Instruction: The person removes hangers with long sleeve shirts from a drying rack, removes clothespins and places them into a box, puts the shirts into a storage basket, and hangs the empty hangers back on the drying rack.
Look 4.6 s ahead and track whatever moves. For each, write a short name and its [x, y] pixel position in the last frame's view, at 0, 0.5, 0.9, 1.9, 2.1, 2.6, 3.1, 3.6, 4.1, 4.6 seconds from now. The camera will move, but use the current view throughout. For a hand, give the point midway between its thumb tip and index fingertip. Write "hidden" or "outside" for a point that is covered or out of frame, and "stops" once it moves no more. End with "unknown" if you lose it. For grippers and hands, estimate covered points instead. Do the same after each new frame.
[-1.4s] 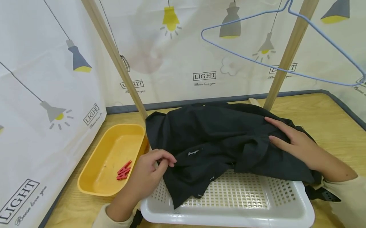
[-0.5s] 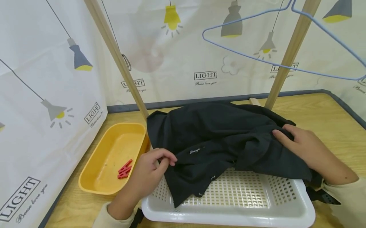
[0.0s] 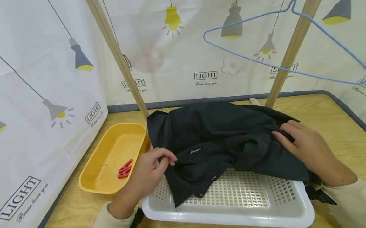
right hand: [273, 136] [269, 136] [264, 142] [261, 151] [262, 151] [260, 149] [257, 137] [261, 133] [261, 134] [262, 137]

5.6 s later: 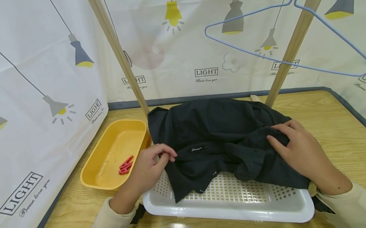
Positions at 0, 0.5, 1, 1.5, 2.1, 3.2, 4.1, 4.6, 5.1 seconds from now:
right hand: [265, 133] [266, 132] [267, 132] [267, 132] [267, 132] [264, 138] [262, 143] [261, 133] [265, 130]

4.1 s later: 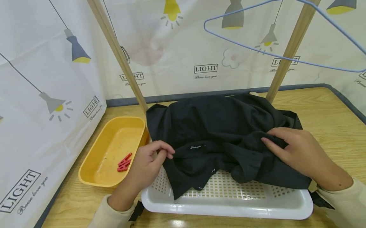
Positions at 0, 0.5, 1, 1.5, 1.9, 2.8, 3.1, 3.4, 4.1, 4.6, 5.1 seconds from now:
right hand: [261, 140] [260, 130] [264, 127] [267, 133] [264, 130] [268, 133] [267, 134] [266, 137] [262, 141] [261, 143] [260, 144]

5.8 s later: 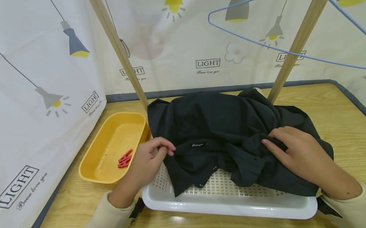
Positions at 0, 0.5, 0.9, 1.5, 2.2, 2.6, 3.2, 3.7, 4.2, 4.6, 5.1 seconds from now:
black long sleeve shirt: [231, 138] [231, 138] [231, 138] [231, 138] [230, 138] [230, 138] [230, 137] [231, 138] [233, 140] [236, 143] [236, 145]
right hand: [262, 144] [262, 144] [262, 142] [266, 130] [265, 125] [267, 130] [269, 129] [267, 130] [261, 139] [250, 159] [243, 178]

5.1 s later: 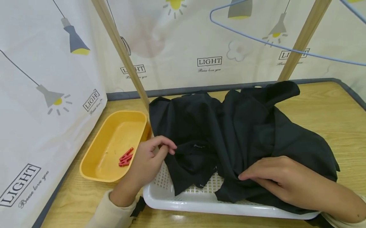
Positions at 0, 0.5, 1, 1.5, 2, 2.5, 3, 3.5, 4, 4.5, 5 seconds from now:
left hand: [172, 144] [173, 145] [173, 144] [172, 145] [172, 144] [172, 144] [174, 134] [174, 122] [170, 123] [174, 123] [184, 136]
right hand: [245, 178] [244, 179] [253, 150] [256, 138] [256, 147] [252, 159] [250, 165] [250, 163] stops

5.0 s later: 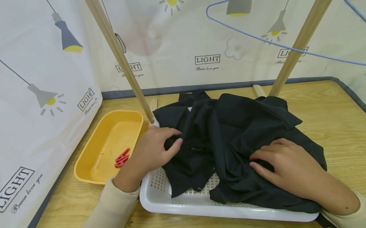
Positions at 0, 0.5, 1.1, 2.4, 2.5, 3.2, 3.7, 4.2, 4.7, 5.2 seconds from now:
left hand: [181, 137] [176, 143] [174, 131] unknown

